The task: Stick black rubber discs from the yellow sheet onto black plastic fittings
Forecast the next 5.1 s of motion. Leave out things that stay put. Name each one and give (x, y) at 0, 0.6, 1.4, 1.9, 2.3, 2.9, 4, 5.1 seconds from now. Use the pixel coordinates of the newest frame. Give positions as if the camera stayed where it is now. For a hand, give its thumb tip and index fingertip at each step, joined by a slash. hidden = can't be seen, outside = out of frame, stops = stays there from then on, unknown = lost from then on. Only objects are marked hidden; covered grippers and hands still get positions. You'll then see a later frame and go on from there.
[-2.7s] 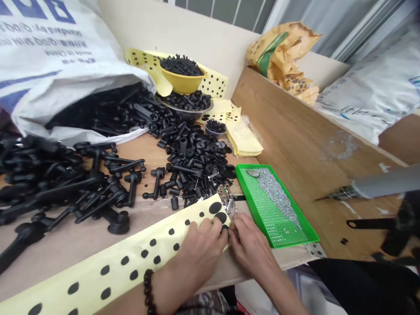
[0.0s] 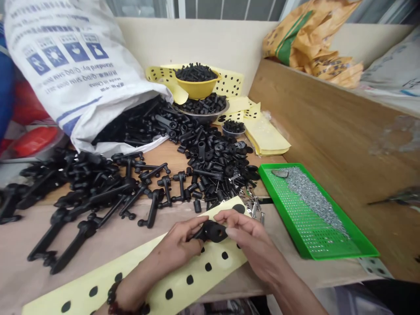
black plastic handle fitting: (204, 232) (205, 235) (206, 235) (204, 243) (204, 243) (205, 237) hidden hidden
left hand: (202, 245)/(215, 221) (205, 247)/(219, 231) (209, 242)/(222, 230) (208, 232)/(219, 232) (206, 231)/(216, 226) (207, 237)/(212, 228) (189, 278)/(201, 258) (233, 242)/(238, 229)
right hand: (227, 231)/(233, 236) (223, 231)/(228, 236) (221, 232)/(227, 237) (220, 233)/(225, 237) (221, 231)/(226, 236) (219, 230)/(221, 237) (250, 227)/(243, 225) (249, 224)/(244, 225)

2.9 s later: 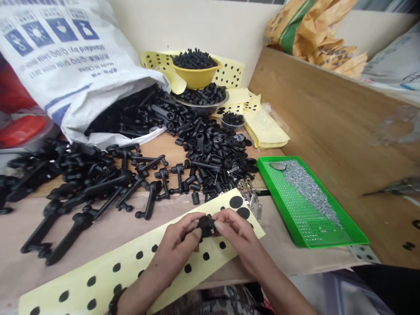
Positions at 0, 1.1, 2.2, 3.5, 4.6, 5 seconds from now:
black rubber disc: (243, 214) (243, 214) (238, 214) (221, 237) (217, 231) (215, 232)
black plastic handle fitting: (151, 199) (151, 199) (151, 199) (152, 199) (206, 232) (205, 233)
left hand: (205, 227)/(209, 219) (187, 268)/(198, 248) (230, 233)/(235, 220) (154, 204)/(153, 190) (208, 241)/(220, 224) (208, 240)/(221, 226)
right hand: (216, 221)/(218, 228) (247, 218)/(240, 216) (246, 216)/(241, 216) (231, 234)/(236, 241) (225, 229)/(230, 237) (223, 231)/(229, 238)

